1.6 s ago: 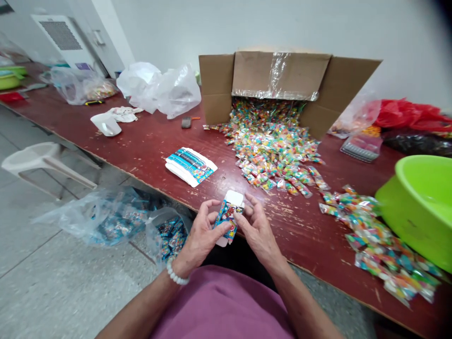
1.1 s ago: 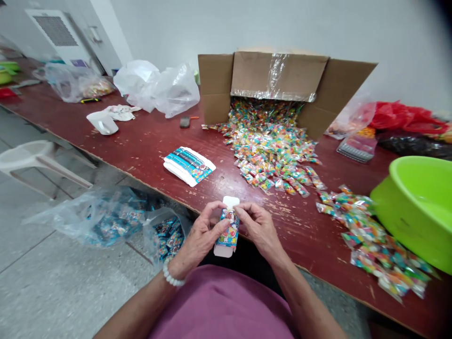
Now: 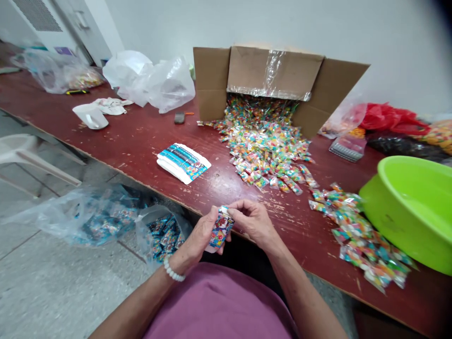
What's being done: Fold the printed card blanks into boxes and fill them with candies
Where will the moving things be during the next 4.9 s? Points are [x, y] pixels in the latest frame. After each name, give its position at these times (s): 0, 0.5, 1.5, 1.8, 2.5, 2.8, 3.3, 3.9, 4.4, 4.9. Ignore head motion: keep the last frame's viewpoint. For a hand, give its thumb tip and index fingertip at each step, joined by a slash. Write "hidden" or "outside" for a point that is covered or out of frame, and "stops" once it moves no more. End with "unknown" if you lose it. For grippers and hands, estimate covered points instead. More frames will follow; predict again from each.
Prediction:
blue printed card box: [220, 230] [220, 214] [227, 227] [222, 218] [221, 230] [223, 232] [221, 231] [199, 232] hidden hidden
clear packet of colorful candies: hidden [255, 181] [233, 207] hidden hidden hidden hidden hidden hidden hidden
left hand: [218, 207]/[234, 225] [227, 204]/[228, 203] [233, 233]/[234, 220] [226, 210]/[232, 209] [221, 204]/[233, 212] [227, 208]/[237, 206] [222, 203]/[237, 207] [199, 212]/[210, 211] [175, 182]/[169, 172] [198, 177]/[189, 167]
right hand: [227, 210]/[226, 214] [250, 190]/[246, 186] [236, 205]/[235, 203] [240, 203]/[235, 201] [231, 218]/[225, 220] [228, 215]/[230, 215] [229, 216]/[231, 219] [219, 228]/[219, 218] [219, 228]/[218, 224] [220, 227]/[217, 225]

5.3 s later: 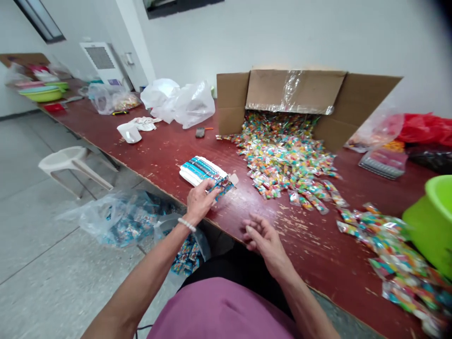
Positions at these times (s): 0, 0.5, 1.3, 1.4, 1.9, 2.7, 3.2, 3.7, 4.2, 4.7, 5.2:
blue printed card box: [221, 186] [239, 239] [240, 229] [241, 230] [236, 248] [231, 243] [231, 217] [224, 216] [238, 238] [234, 235] [235, 239]
clear packet of colorful candies: hidden hidden hidden hidden hidden hidden [271, 191] [271, 196] [247, 222] hidden hidden
left hand: [220, 191]/[217, 191] [253, 262]/[253, 261] [245, 233]/[233, 205] [247, 236]/[236, 206] [244, 232]/[239, 219] [231, 216]/[249, 231] [238, 205]/[237, 203] [226, 208]/[221, 201] [245, 248]/[248, 230] [234, 213]/[247, 226] [237, 211]/[248, 228]
right hand: [245, 225]/[248, 215] [243, 227]/[238, 217] [249, 218]/[252, 203] [248, 219]/[252, 209] [245, 227]/[247, 220] [239, 223]/[239, 226] [266, 193]/[266, 190] [267, 195]/[270, 198] [248, 220]/[245, 216] [250, 220]/[245, 224] [244, 223]/[241, 226]

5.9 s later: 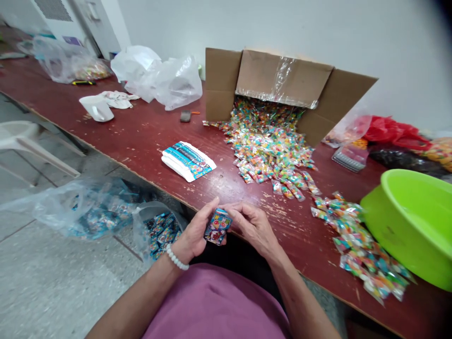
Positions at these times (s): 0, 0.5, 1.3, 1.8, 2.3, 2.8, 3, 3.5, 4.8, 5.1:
blue printed card box: [190, 160] [190, 160] [190, 160] [191, 160] [205, 169] [224, 228] [226, 224] [231, 214] [223, 228] [226, 227]
left hand: [220, 200]/[231, 215] [216, 199]/[225, 205] [183, 176]/[175, 165] [201, 176]/[191, 168] [207, 182]/[196, 170] [230, 237]/[237, 240] [237, 241]/[237, 239] [237, 220]/[235, 215] [223, 204]/[235, 211] [226, 205]/[237, 222]
right hand: [228, 214]/[221, 215] [219, 217]/[222, 201] [224, 216]/[223, 212] [226, 215]/[224, 212] [230, 205]/[232, 198] [228, 212]/[223, 209] [229, 215]/[223, 208] [235, 207]/[230, 206] [233, 212]/[232, 217] [232, 208]/[231, 212]

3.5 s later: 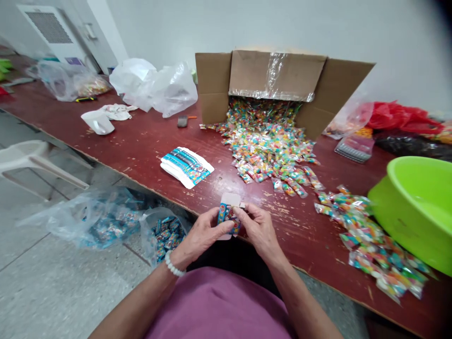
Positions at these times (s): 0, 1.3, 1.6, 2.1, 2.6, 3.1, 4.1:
blue printed card box: [228, 217] [221, 231] [223, 231] [217, 212] [211, 206] [215, 213] [223, 225]
clear packet of colorful candies: hidden hidden hidden hidden [262, 189] [232, 215] hidden
left hand: [235, 223]/[234, 217] [221, 207]/[235, 213] [224, 208]/[237, 224] [224, 197]/[225, 195] [215, 200]/[209, 191] [218, 211]/[212, 201] [224, 204]/[234, 215]
right hand: [233, 210]/[229, 208] [231, 215]/[231, 219] [230, 211]/[230, 214] [260, 191]/[259, 184] [264, 193]/[264, 193] [235, 219]/[232, 215] [241, 208]/[244, 196]

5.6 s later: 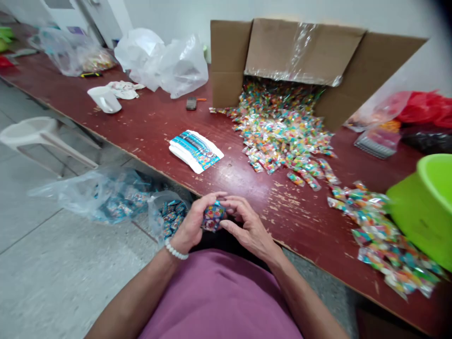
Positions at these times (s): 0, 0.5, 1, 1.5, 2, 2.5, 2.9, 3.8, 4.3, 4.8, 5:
blue printed card box: [198, 150] [198, 150] [199, 150] [203, 153] [234, 204] [237, 201] [240, 205] [235, 220] [237, 218] [237, 212] [227, 195]
left hand: [215, 198]/[223, 196] [188, 160]/[183, 149] [205, 164]/[197, 157] [207, 160]/[200, 159] [242, 213]/[249, 213] [251, 216]/[248, 216] [242, 204]/[234, 189] [236, 197]/[242, 205] [240, 197]/[245, 216] [245, 197]/[245, 193] [236, 184]/[230, 179]
right hand: [224, 221]/[221, 207] [236, 211]/[234, 207] [238, 210]/[233, 208] [238, 208]/[235, 205] [246, 190]/[242, 188] [235, 201]/[235, 188] [247, 195]/[250, 180] [248, 198]/[244, 201] [245, 198]/[244, 201] [258, 194]/[254, 193] [294, 177]/[297, 167]

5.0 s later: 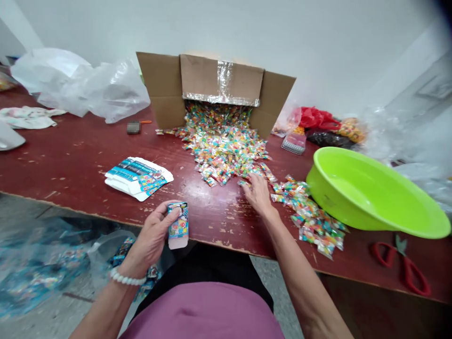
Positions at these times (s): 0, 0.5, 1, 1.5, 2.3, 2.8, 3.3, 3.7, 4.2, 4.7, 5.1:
blue printed card box: [178, 223] [174, 230] [190, 239] [193, 251] [195, 243] [188, 247] [185, 252] [183, 252] [185, 253] [180, 252] [101, 266]
clear packet of colorful candies: [244, 184] [229, 193] [205, 230] [205, 241] hidden hidden hidden hidden hidden hidden hidden
left hand: [185, 209]/[181, 204] [178, 224]/[168, 215] [192, 243]/[197, 227] [204, 251]/[206, 239] [201, 231]/[208, 232] [190, 227]/[201, 227] [184, 219]/[200, 228] [187, 223]/[195, 219] [186, 222]/[205, 223] [182, 229]/[195, 222] [105, 243]/[118, 240]
right hand: [243, 185]/[244, 176] [228, 194]/[226, 196] [207, 226]/[203, 228] [211, 240]/[195, 217] [206, 221]/[202, 212] [201, 227]/[200, 218] [197, 234]/[187, 233] [191, 238]/[189, 236] [192, 238]/[196, 238] [182, 256]/[183, 240] [186, 238]/[190, 220]

